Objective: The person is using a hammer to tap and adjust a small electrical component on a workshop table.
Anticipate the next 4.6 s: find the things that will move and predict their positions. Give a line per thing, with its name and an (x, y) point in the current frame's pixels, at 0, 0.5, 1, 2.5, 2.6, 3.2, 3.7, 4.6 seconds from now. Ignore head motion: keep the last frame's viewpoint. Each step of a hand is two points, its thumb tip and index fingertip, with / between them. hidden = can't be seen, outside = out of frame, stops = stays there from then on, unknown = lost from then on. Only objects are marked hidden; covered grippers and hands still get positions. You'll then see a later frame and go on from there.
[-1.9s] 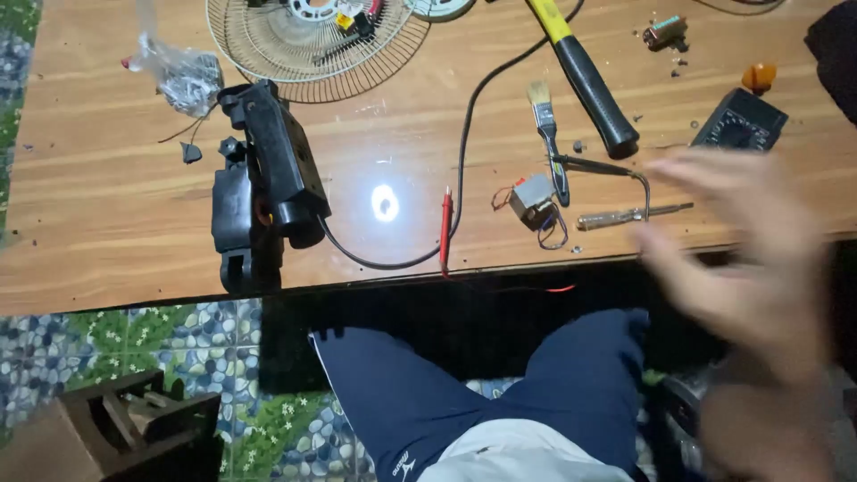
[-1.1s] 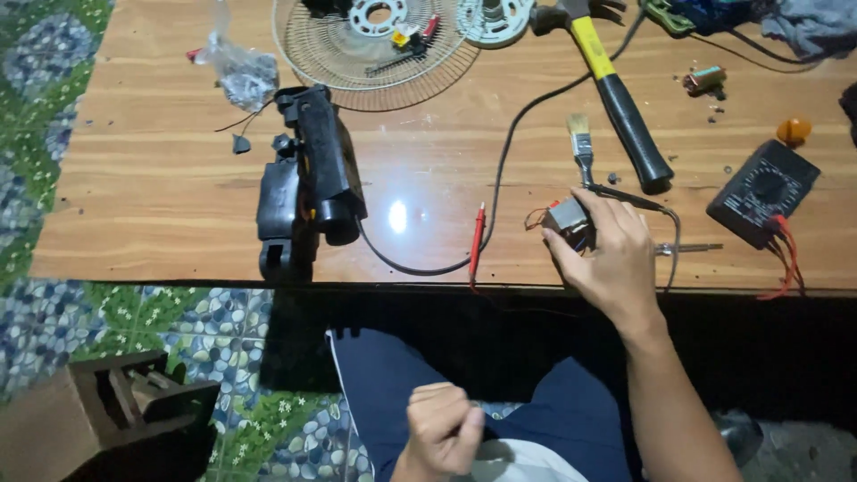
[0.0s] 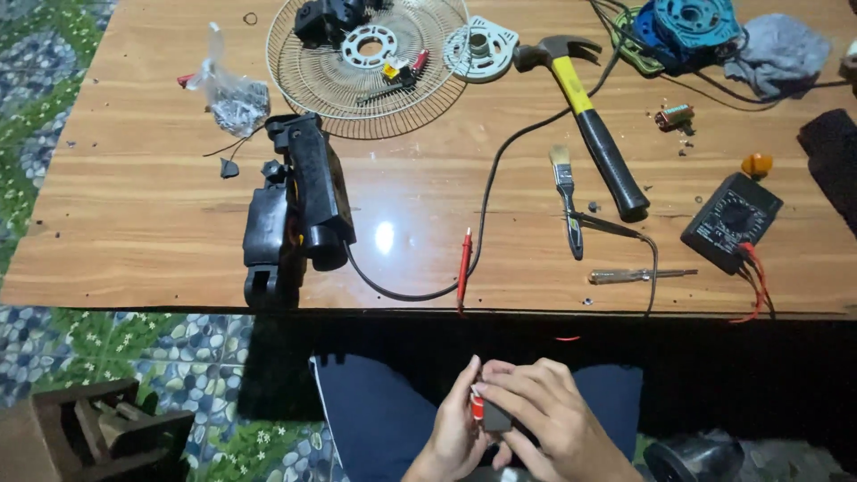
small grey transformer with wires: (490, 410) (494, 418) (476, 407) (451, 420) stops
red multimeter probe: (465, 268) (465, 268) (465, 268) (619, 223) (621, 219) (831, 206) (820, 203) (806, 218)
black multimeter probe: (604, 225) (604, 225) (604, 225) (604, 215) (606, 217) (816, 199) (805, 190) (806, 218)
clear tester screwdriver: (640, 274) (640, 274) (640, 274) (640, 274) (640, 274) (640, 274) (640, 274) (651, 234)
left hand: (477, 357)/(516, 376) (461, 362)/(499, 378) (443, 359)/(488, 387) (414, 374)/(460, 398) stops
right hand: (494, 422)/(481, 388) (503, 431)/(482, 402) (497, 352)/(498, 319) (622, 237)/(628, 216) (631, 232)/(632, 210) (828, 220)/(845, 208) (800, 187)/(830, 164) (645, 243)/(640, 229)

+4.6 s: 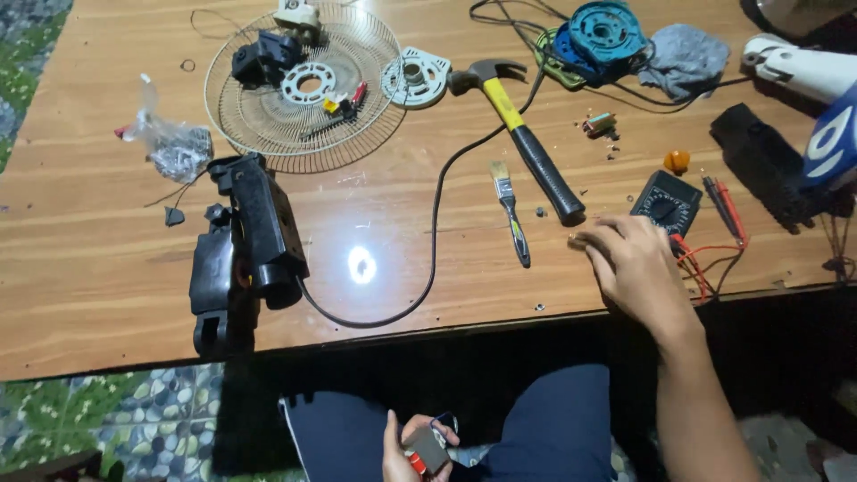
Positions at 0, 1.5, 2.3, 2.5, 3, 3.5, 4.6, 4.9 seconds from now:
small grey transformer with wires: (426, 451) (442, 389) (440, 392) (441, 397) (438, 398) (441, 387) (493, 287) (481, 282)
yellow and black claw hammer: (517, 129) (517, 129) (517, 129) (517, 129) (522, 127) (587, 184) (525, 268) (507, 269)
small paintbrush: (512, 212) (496, 383) (538, 294) (517, 254) (511, 237) stops
clear tester screwdriver: (584, 242) (612, 253) stops
left hand: (390, 411)/(432, 425) (404, 349)/(448, 369) (405, 349)/(452, 375) (405, 353)/(454, 381) (405, 359)/(447, 384) (408, 344)/(450, 367) (459, 286)/(432, 265) (493, 326)/(452, 264)
right hand: (585, 250)/(580, 236) (519, 374)/(525, 372) (569, 289)/(575, 288) (540, 249)/(553, 239) (521, 157)/(545, 158) (561, 223)/(570, 205) (489, 300)/(525, 252) (476, 297)/(505, 254)

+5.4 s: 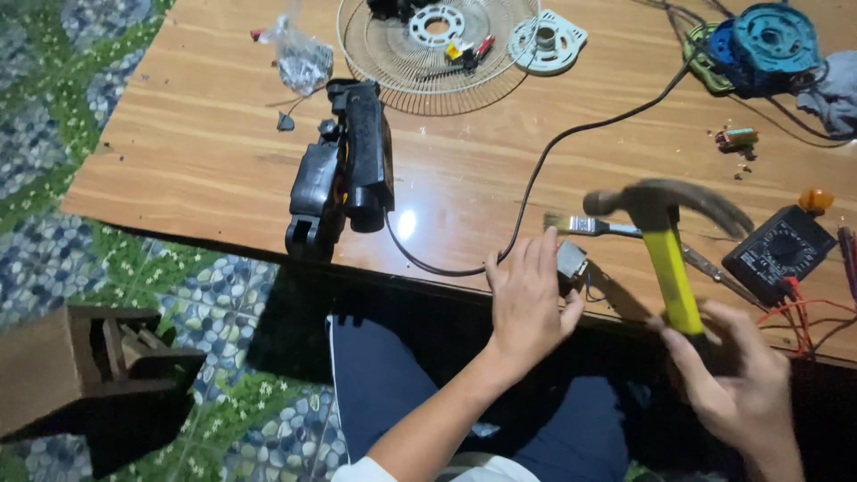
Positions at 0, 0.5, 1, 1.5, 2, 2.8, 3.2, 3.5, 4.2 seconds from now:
yellow and black claw hammer: (684, 321) (672, 347) (692, 352) (695, 358) (690, 366) (686, 370) (698, 377) (695, 381) (701, 384)
left hand: (568, 294)/(551, 231) (567, 287)/(560, 245) (570, 291)/(561, 242) (571, 294)/(555, 233) (568, 294)/(558, 240) (565, 291)/(560, 225) (561, 291)/(566, 240) (560, 294)/(566, 239) (576, 291)/(557, 254)
right hand: (667, 340)/(685, 306) (669, 379)/(678, 329) (686, 383)/(695, 330) (690, 387)/(701, 332) (682, 403)/(693, 338) (674, 407)/(692, 347) (678, 409)/(695, 350) (674, 417)/(692, 354) (677, 420)/(696, 361)

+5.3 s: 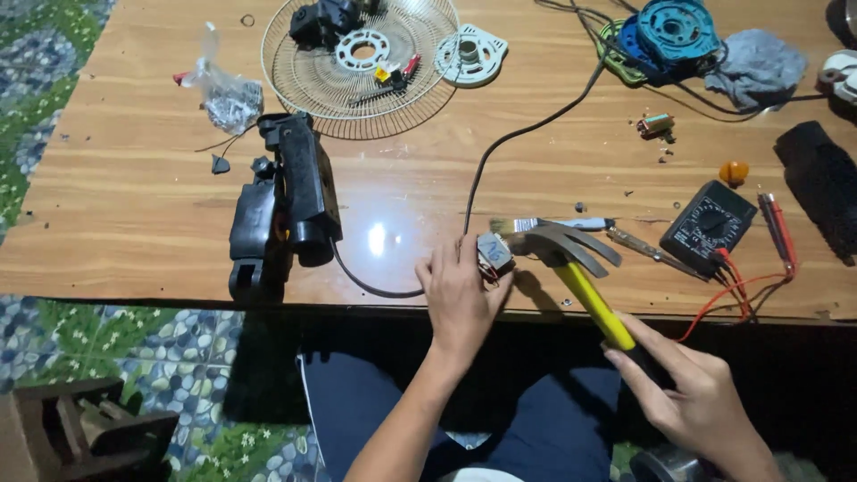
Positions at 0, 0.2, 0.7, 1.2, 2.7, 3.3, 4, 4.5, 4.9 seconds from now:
small grey transformer with wires: (493, 254) (487, 259) (486, 262) (486, 257) (486, 260) (487, 262) (488, 268) (499, 273) (513, 287)
yellow and black claw hammer: (617, 336) (589, 323) (590, 323) (604, 336) (590, 323) (585, 312) (588, 317) (616, 333) (631, 349)
left hand: (511, 270)/(477, 239) (500, 270)/(481, 238) (503, 271)/(474, 243) (499, 275)/(473, 241) (504, 273)/(471, 249) (507, 271)/(473, 240) (510, 276)/(482, 245) (523, 288)/(488, 271) (501, 265)/(486, 277)
right hand: (613, 364)/(619, 313) (589, 354)/(587, 301) (592, 354)/(588, 300) (604, 370)/(604, 313) (591, 355)/(590, 301) (588, 342)/(588, 290) (591, 349)/(587, 294) (612, 360)/(618, 312) (624, 375)/(633, 323)

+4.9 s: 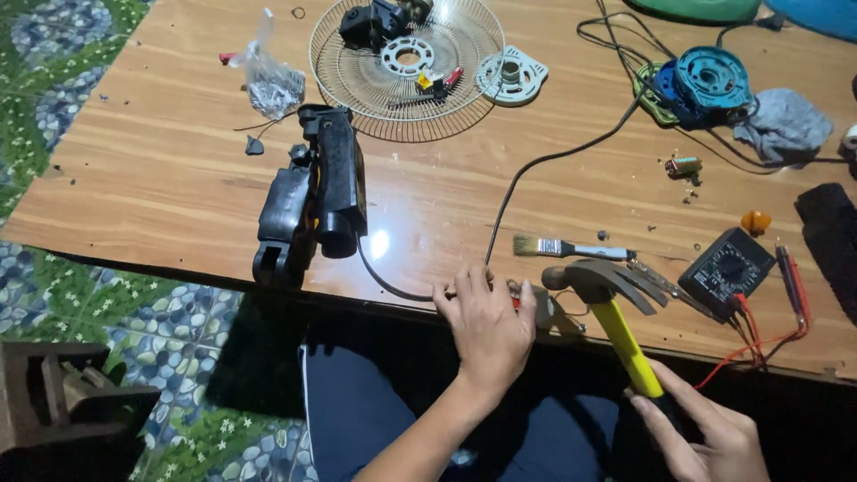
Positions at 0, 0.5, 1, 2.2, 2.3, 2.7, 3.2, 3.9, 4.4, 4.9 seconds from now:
small grey transformer with wires: (534, 307) (523, 294) stops
yellow and black claw hammer: (645, 383) (632, 379) (620, 373) (615, 376) (613, 378) (615, 386) (619, 395) (630, 411) stops
left hand: (526, 284)/(507, 293) (556, 312)/(507, 248) (537, 315)/(491, 277) (531, 343)/(486, 249) (530, 333)/(485, 251) (517, 325)/(504, 263) (486, 336)/(505, 259) (495, 336)/(502, 270) (471, 323)/(500, 266) (533, 335)/(493, 278)
right hand: (635, 408)/(651, 357) (624, 407)/(638, 355) (615, 403)/(622, 348) (607, 404)/(613, 348) (606, 406)/(614, 352) (608, 413)/(617, 354) (609, 423)/(621, 363) (620, 430)/(627, 381) (620, 434)/(627, 383) (623, 430)/(633, 380)

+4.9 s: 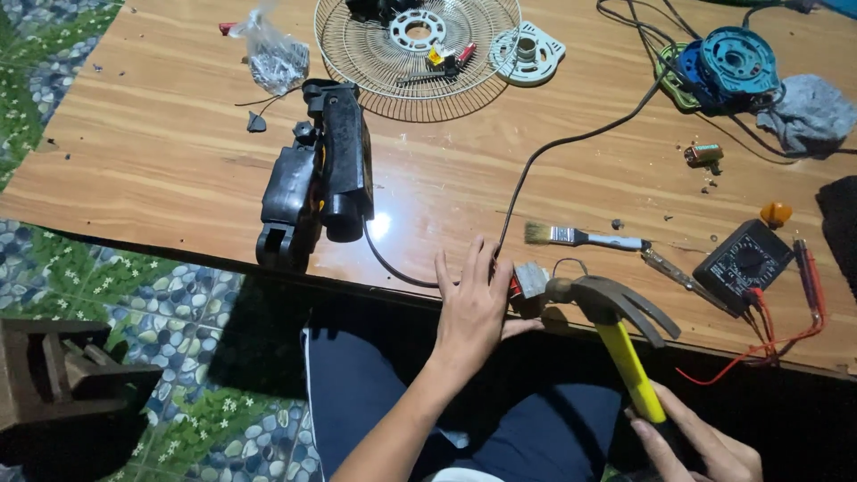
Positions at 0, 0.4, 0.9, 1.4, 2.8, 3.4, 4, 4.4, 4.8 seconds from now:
yellow and black claw hammer: (648, 407) (650, 411) (667, 419) (642, 408) (605, 380) (619, 388) (635, 397) (628, 388) (610, 373)
left hand: (544, 324)/(506, 265) (543, 344)/(518, 248) (540, 342)/(554, 268) (541, 363)/(537, 250) (471, 304)/(514, 243) (465, 298)/(512, 243) stops
right hand: (637, 423)/(649, 373) (641, 425)/(653, 380) (654, 429)/(656, 397) (629, 417)/(649, 377) (593, 400)/(610, 352) (607, 407)/(624, 361) (620, 414)/(641, 368) (613, 406)/(632, 359) (601, 404)/(613, 349)

